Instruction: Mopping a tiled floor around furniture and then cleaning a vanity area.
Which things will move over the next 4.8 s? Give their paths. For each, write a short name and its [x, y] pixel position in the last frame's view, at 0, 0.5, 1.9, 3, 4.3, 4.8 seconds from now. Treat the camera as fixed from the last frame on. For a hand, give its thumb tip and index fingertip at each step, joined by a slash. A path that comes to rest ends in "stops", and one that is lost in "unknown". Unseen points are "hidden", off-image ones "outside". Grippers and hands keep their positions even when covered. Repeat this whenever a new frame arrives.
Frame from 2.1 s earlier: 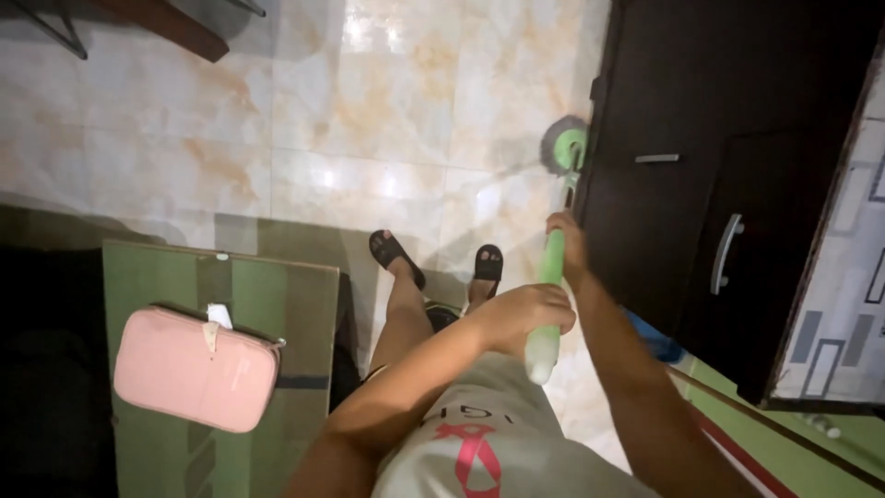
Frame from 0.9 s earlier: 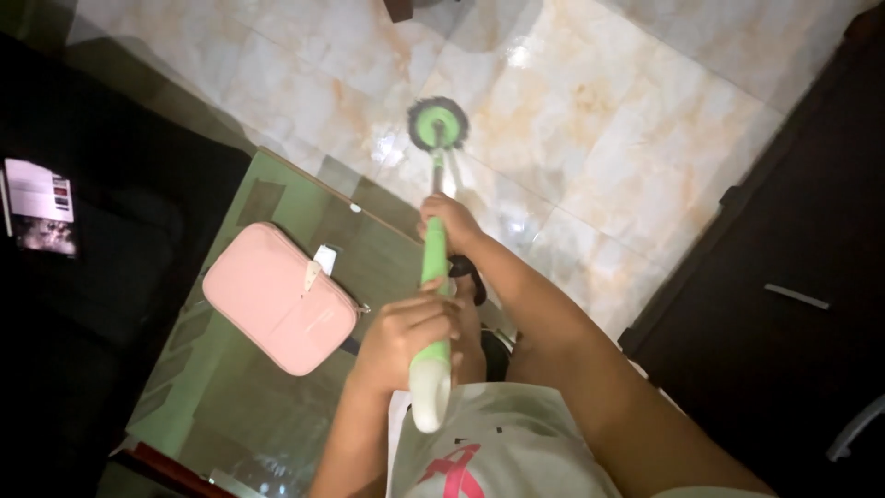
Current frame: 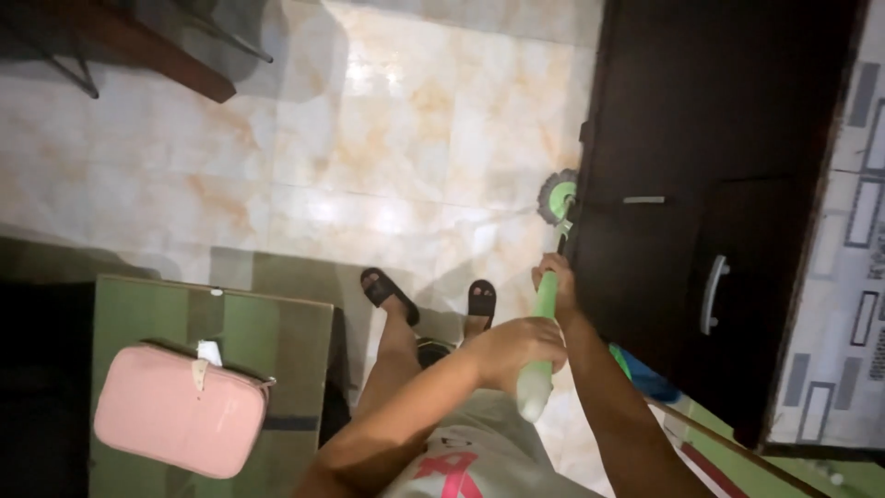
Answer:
green spin mop with round gray head: [552, 273] [571, 244] [648, 13] [631, 49] [594, 237] [589, 227]
left hand: [539, 390]/[545, 369] [595, 378]/[598, 351] [687, 59]/[688, 35] [652, 126]/[655, 97] [574, 309]/[581, 289] [559, 323]/[584, 303]
right hand: [533, 264]/[541, 270] [540, 245]/[552, 246] [593, 59]/[600, 67] [579, 75]/[591, 81] [561, 234]/[564, 242] [555, 221]/[557, 230]

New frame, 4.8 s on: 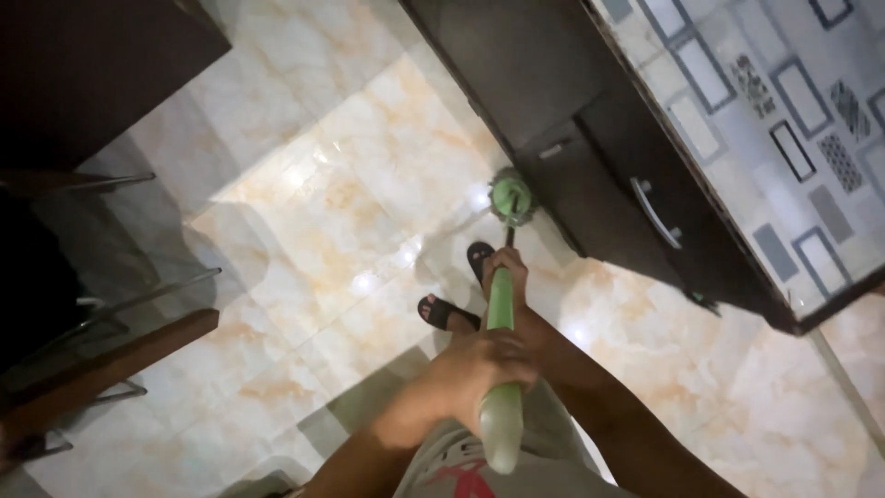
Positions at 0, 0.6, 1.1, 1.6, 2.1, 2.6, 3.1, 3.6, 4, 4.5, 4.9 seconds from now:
green spin mop with round gray head: [503, 270] [418, 141] [382, 51] [388, 43] [311, 105] [182, 247] [267, 238] [419, 159] [354, 213] [217, 348] [266, 318]
left hand: [512, 425]/[520, 389] [475, 240]/[458, 226] [454, 110]/[435, 101] [456, 104]/[440, 98] [363, 166]/[344, 161] [223, 296]/[206, 301] [330, 303]/[316, 303] [481, 262]/[468, 243] [395, 313]/[377, 305] [271, 408]/[252, 412] [337, 393]/[316, 392]
right hand: [489, 255]/[495, 265] [417, 154]/[425, 148] [389, 66]/[385, 63] [395, 66]/[406, 66] [336, 115]/[338, 112] [219, 248]/[221, 244] [289, 243]/[289, 241] [426, 161]/[433, 160] [375, 204]/[380, 204] [252, 335]/[252, 331] [292, 312]/[293, 307]

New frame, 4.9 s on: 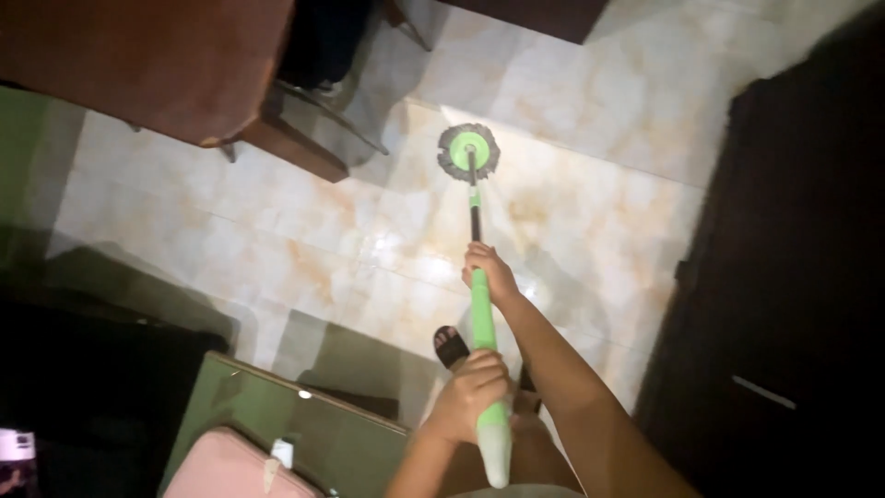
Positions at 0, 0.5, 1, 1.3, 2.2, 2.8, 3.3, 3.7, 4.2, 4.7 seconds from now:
green spin mop with round gray head: [478, 273] [675, 356] [554, 338] [380, 333] [555, 398] outside [416, 444] [326, 455] outside outside
left hand: [519, 416]/[507, 397] outside/[696, 489] outside/[557, 480] [404, 477]/[388, 469] outside outside outside outside outside outside
right hand: [463, 274]/[472, 273] [644, 337]/[654, 343] [542, 319]/[545, 323] [385, 318]/[387, 317] [538, 372]/[548, 380] [624, 470]/[635, 482] [414, 409]/[414, 407] [333, 440]/[339, 435] [502, 497]/outside outside

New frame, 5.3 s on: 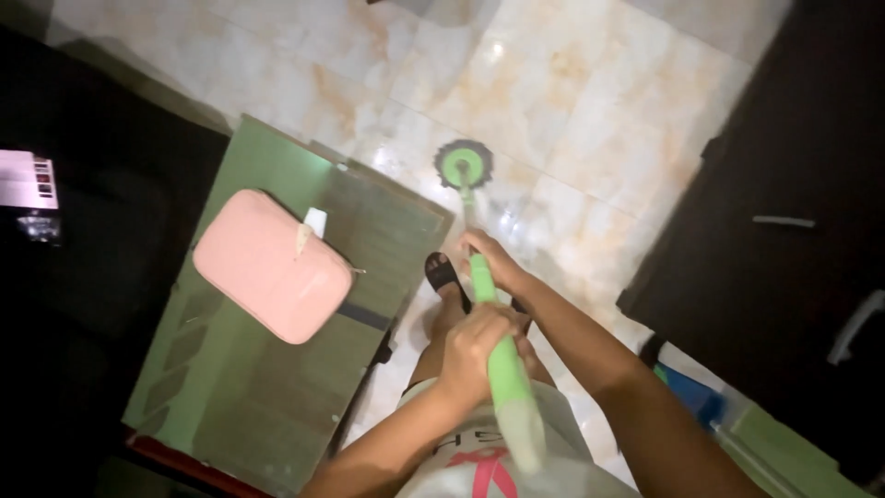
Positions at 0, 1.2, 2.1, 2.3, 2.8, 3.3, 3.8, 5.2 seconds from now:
green spin mop with round gray head: [478, 259] [595, 356] [523, 407] [532, 392] [504, 336] [477, 347] [543, 375] [628, 471]
left hand: [524, 345]/[512, 335] [695, 483]/[707, 462] [632, 488]/[626, 471] [636, 489]/[629, 475] [559, 455]/[562, 439] outside outside outside
right hand: [462, 259]/[466, 252] [572, 337]/[568, 337] [510, 396]/[512, 396] [514, 379]/[518, 380] [495, 321]/[494, 322] [467, 321]/[472, 320] [526, 338]/[526, 336] [592, 420]/[595, 422]

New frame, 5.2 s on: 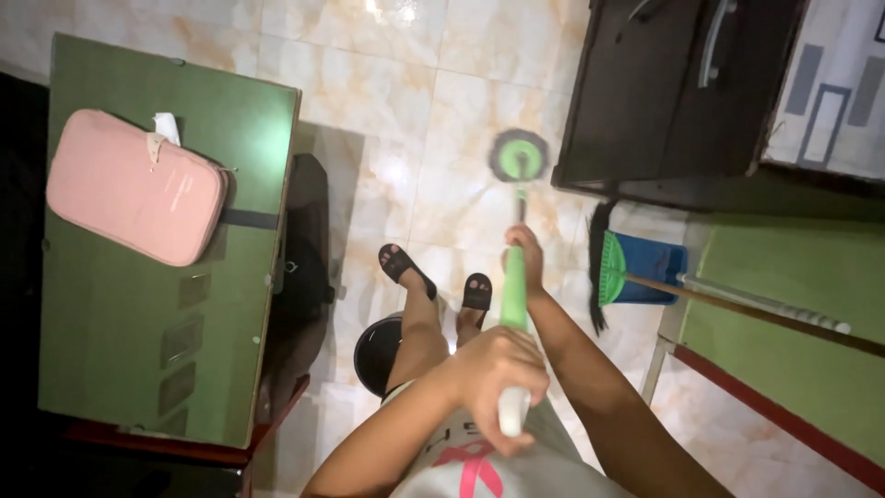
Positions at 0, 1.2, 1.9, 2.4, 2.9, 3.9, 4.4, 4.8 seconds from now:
green spin mop with round gray head: [516, 250] [360, 180] [383, 81] [217, 19] outside [491, 13] [335, 33] [421, 135]
left hand: [525, 438]/[514, 398] [335, 352]/[334, 301] [325, 178]/[329, 151] outside/[258, 10] outside [471, 73]/[471, 33] [410, 94]/[374, 68] [453, 258]/[430, 213]
right hand: [503, 247]/[503, 245] [384, 188]/[383, 184] [406, 118]/[408, 108] [259, 82]/[250, 67] [298, 18]/[300, 12] [492, 59]/[493, 56] [348, 87]/[351, 82] [428, 153]/[431, 153]

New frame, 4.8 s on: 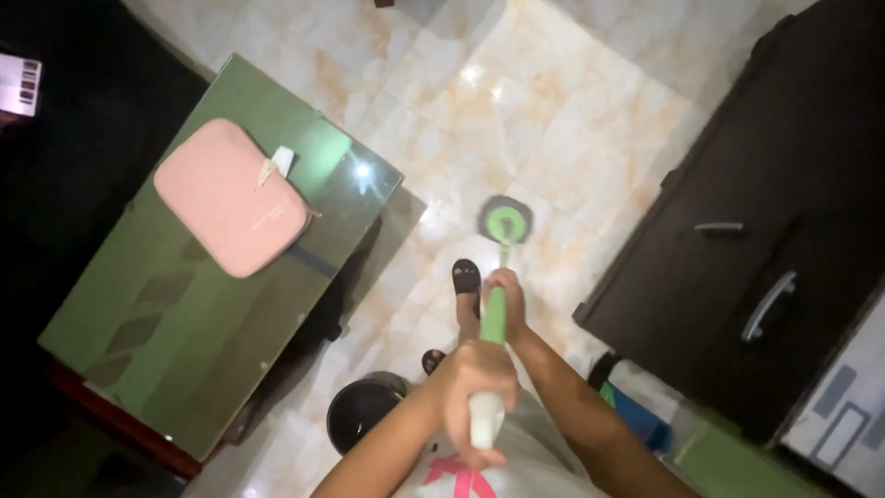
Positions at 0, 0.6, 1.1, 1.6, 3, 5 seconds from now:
green spin mop with round gray head: [496, 292] [473, 332] [401, 300] [531, 330] [382, 435] hidden
left hand: [502, 457]/[496, 406] outside/[474, 469] [480, 453]/[452, 414] [521, 425]/[518, 395] outside outside
right hand: [487, 283]/[489, 284] [473, 318]/[476, 318] [401, 298]/[406, 292] [530, 333]/[531, 315] [405, 380]/[401, 372] unknown

